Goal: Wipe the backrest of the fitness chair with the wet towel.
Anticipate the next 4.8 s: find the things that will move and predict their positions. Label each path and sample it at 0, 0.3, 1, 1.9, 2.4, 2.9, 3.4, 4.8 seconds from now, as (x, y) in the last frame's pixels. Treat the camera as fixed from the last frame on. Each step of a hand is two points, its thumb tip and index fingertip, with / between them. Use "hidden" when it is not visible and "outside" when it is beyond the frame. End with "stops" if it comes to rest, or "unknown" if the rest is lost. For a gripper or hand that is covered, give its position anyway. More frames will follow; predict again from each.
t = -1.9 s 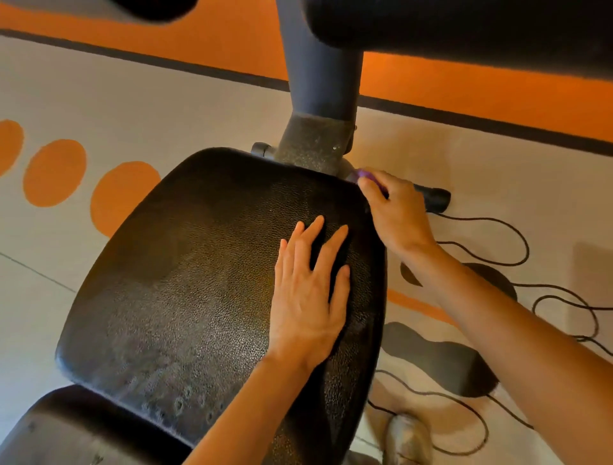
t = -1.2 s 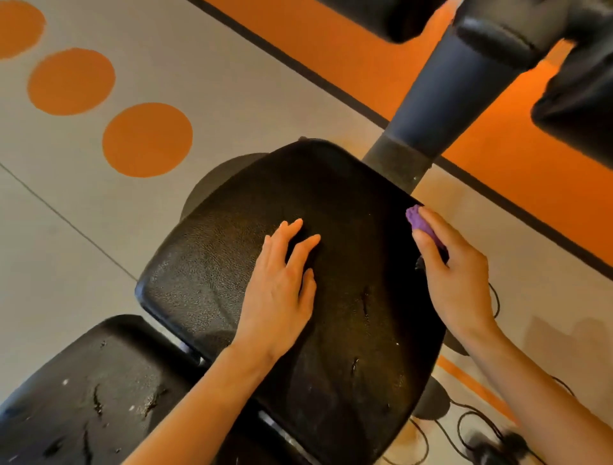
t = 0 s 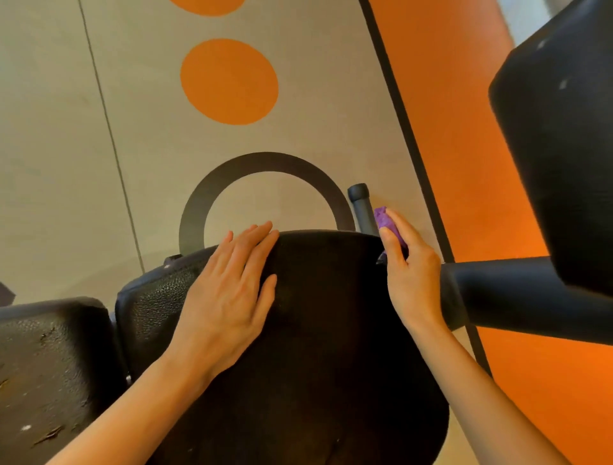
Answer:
purple towel: (387, 225) (378, 226) (346, 222) (304, 226) (313, 221) (221, 230) (196, 241) (146, 270)
left hand: (277, 274)/(274, 232) (275, 274)/(273, 236) (275, 274)/(270, 237) (251, 273)/(244, 230) (184, 274)/(172, 250) (185, 272)/(174, 250) (185, 275)/(161, 237) (80, 325)/(59, 277)
right hand: (386, 229)/(388, 204) (382, 222)/(369, 221) (350, 216)/(337, 223) (306, 224)/(292, 219) (317, 221)/(304, 212) (218, 229)/(213, 230) (190, 245)/(186, 237) (125, 279)/(133, 259)

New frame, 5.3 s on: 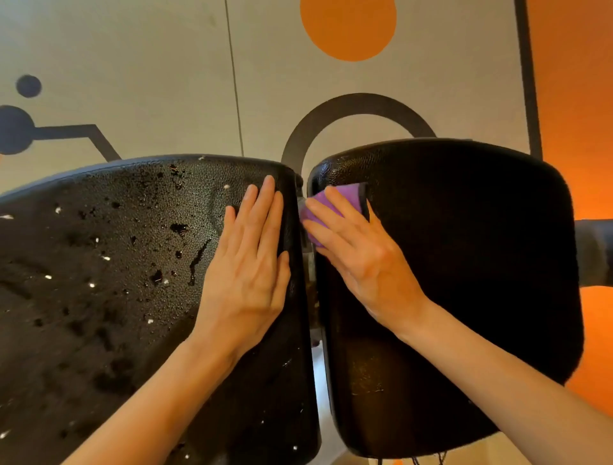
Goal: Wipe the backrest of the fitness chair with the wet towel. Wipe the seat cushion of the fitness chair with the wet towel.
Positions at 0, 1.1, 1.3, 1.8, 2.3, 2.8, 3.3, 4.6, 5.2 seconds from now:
purple towel: (337, 205) (365, 420) (361, 452) (305, 347) (306, 368) (302, 311) (298, 309) (195, 196) (215, 242)
left hand: (286, 245)/(275, 186) (290, 340)/(284, 281) (285, 345)/(278, 285) (261, 321)/(262, 260) (257, 320)/(261, 261) (209, 284)/(209, 221) (209, 283)/(207, 221) (149, 251)/(148, 193) (149, 251)/(146, 192)
right hand: (328, 245)/(312, 215) (364, 462)/(341, 430) outside/(349, 435) (290, 354)/(315, 321) (294, 376)/(314, 339) (299, 310)/(310, 283) (289, 316)/(309, 285) (190, 225)/(201, 181) (184, 272)/(216, 234)

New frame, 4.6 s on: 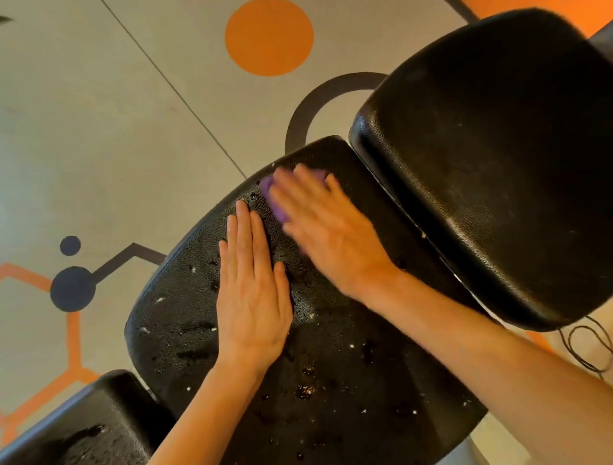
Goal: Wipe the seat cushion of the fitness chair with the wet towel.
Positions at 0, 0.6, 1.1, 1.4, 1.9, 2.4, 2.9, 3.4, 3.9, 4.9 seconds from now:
purple towel: (285, 195) (321, 220) (337, 256) (354, 273) (375, 253) (404, 258) (374, 353) (455, 312) (389, 392) (474, 352)
left hand: (278, 258)/(253, 212) (278, 258)/(251, 213) (278, 257)/(251, 211) (278, 257)/(250, 212) (292, 311)/(269, 266) (290, 311)/(270, 269) (287, 309)/(269, 269) (287, 309)/(268, 269) (320, 393)/(315, 343) (322, 392)/(318, 347)
right hand: (295, 220)/(283, 182) (312, 261)/(318, 214) (334, 287)/(342, 238) (337, 306)/(348, 255) (364, 276)/(379, 234) (391, 278)/(415, 239) (366, 379)/(375, 333) (444, 327)/(466, 295) (368, 416)/(391, 376) (461, 367)/(490, 335)

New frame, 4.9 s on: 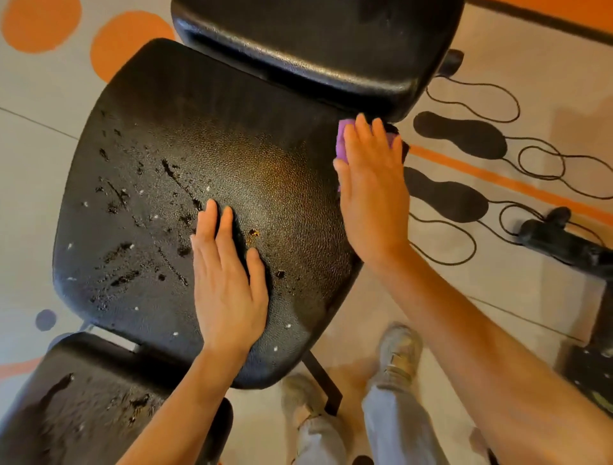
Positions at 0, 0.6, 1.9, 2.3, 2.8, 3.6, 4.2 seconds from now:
purple towel: (352, 142) (307, 265) (248, 241) (227, 225) (231, 133) (161, 186) (100, 143)
left hand: (249, 247)/(226, 211) (249, 246)/(221, 210) (203, 276)/(165, 243) (186, 276)/(148, 241) (170, 274)/(126, 247) (172, 275)/(128, 245) (172, 275)/(132, 245)
right hand: (347, 159)/(358, 121) (308, 300)/(300, 255) (258, 264)/(244, 227) (242, 245)/(223, 209) (227, 155)/(229, 115) (168, 212)/(151, 174) (108, 174)/(93, 134)

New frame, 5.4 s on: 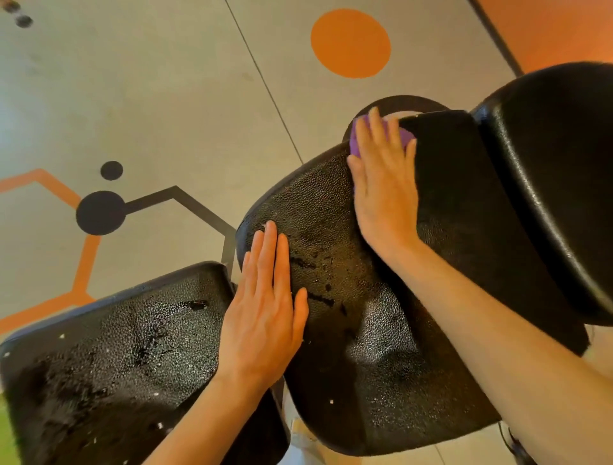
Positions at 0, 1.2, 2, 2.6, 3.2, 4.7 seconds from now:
purple towel: (374, 139) (315, 250) (280, 207) (254, 234) (329, 404) (431, 383)
left hand: (300, 287)/(275, 236) (243, 306)/(217, 258) (226, 317)/(194, 267) (225, 317)/(191, 268) (226, 319)/(191, 267) (348, 407)/(357, 347)
right hand: (356, 155)/(367, 116) (305, 277)/(304, 232) (278, 227)/(272, 186) (246, 263)/(239, 222) (324, 439)/(306, 391) (416, 396)/(441, 364)

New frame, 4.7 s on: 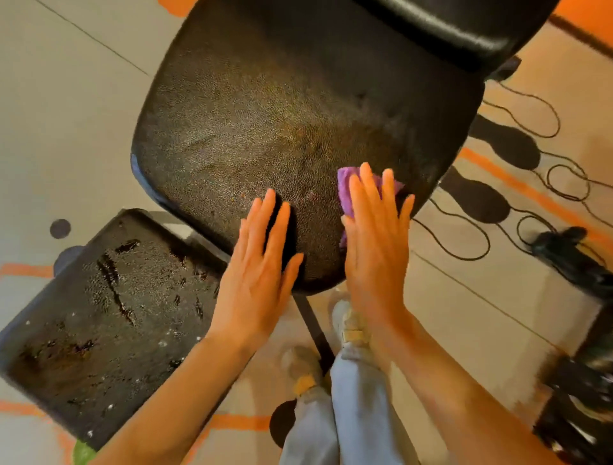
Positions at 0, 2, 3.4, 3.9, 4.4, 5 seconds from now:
purple towel: (358, 194) (438, 190) (456, 141) (477, 124) (468, 111) (485, 101)
left hand: (298, 250)/(282, 202) (402, 178)/(420, 142) (421, 155)/(430, 125) (438, 108)/(447, 84) stops
right hand: (351, 211)/(359, 175) (438, 196)/(453, 177) (465, 134)/(471, 118) (483, 117)/(489, 103) (480, 99)/(466, 91) (478, 101)/(494, 80)

